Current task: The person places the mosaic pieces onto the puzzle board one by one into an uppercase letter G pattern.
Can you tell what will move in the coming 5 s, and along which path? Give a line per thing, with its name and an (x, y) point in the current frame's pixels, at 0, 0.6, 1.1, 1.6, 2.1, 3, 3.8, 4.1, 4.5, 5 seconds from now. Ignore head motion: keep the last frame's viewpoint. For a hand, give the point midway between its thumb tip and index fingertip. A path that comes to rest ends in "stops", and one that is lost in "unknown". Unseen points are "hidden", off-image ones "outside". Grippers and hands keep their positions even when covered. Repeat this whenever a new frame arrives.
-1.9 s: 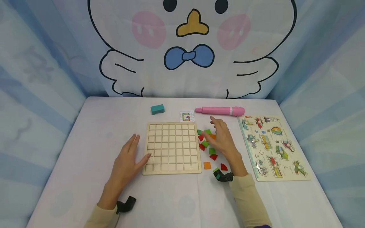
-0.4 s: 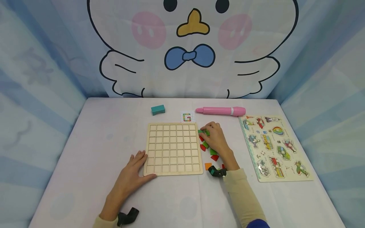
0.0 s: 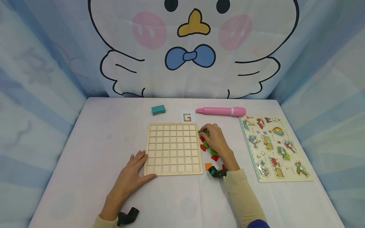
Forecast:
dark green quarter-circle tile: (201, 132) (197, 126) (186, 126) (172, 128) (162, 132) (160, 134) stops
right hand: (201, 132) (198, 126) (188, 124) (174, 127) (165, 130) (161, 132) (164, 130) (168, 130) (176, 130) (191, 127)

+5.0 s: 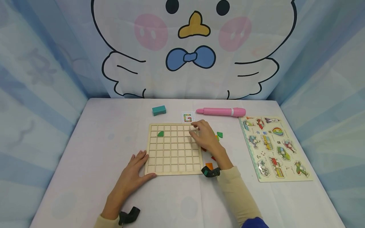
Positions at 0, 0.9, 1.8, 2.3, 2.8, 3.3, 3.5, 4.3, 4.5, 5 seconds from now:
light green square tile: (209, 133) (209, 132) (208, 132) (204, 128) (195, 127) (185, 127) (179, 128) (168, 133) stops
right hand: (191, 128) (209, 130) (208, 130) (205, 126) (196, 125) (186, 125) (181, 126) (170, 131) stops

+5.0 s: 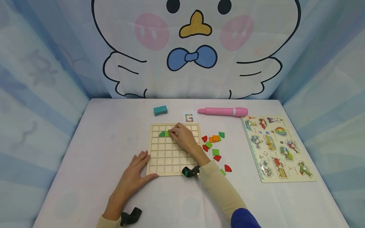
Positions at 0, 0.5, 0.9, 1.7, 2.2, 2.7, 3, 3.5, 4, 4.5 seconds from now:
orange square tile: (216, 138) (216, 138) (216, 138) hidden hidden (217, 137) (216, 138) (216, 137) (210, 132) (197, 129)
right hand: (170, 132) (172, 131) (178, 131) (196, 129) (207, 131) (214, 134) (215, 137) (216, 137) (211, 132) (198, 129)

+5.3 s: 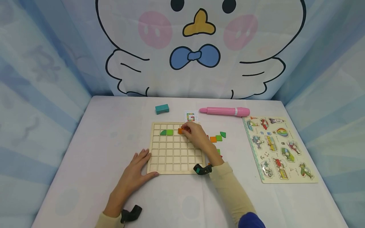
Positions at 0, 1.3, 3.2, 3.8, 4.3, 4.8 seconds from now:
right hand: (183, 129) (178, 130) (211, 130) (222, 131) (224, 132) (225, 132)

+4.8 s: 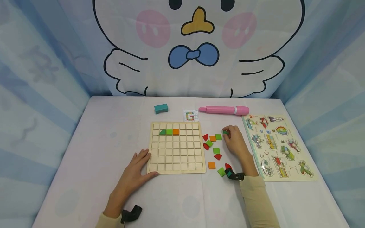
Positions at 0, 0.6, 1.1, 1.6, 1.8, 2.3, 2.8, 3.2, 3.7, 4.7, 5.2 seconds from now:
dark green quarter-circle tile: (225, 132) (216, 130) (208, 126) (194, 128) (190, 129) (183, 132) stops
right hand: (224, 131) (217, 129) (207, 126) (195, 128) (191, 129) (184, 130) (183, 131) (184, 129) (192, 127) (205, 131) (210, 135)

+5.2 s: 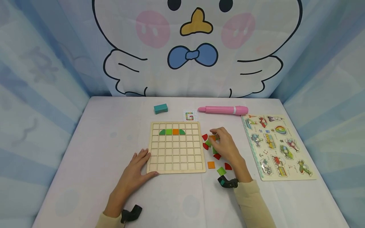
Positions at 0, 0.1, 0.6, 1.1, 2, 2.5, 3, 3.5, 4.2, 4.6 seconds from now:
light green square tile: (215, 151) (215, 151) (215, 151) (216, 150) (207, 143) (195, 138) (181, 136) (171, 135) (163, 138) (162, 139)
right hand: (210, 134) (211, 135) (215, 143) (214, 149) (207, 143) (197, 137) (183, 134) (173, 134) (165, 136) (164, 137)

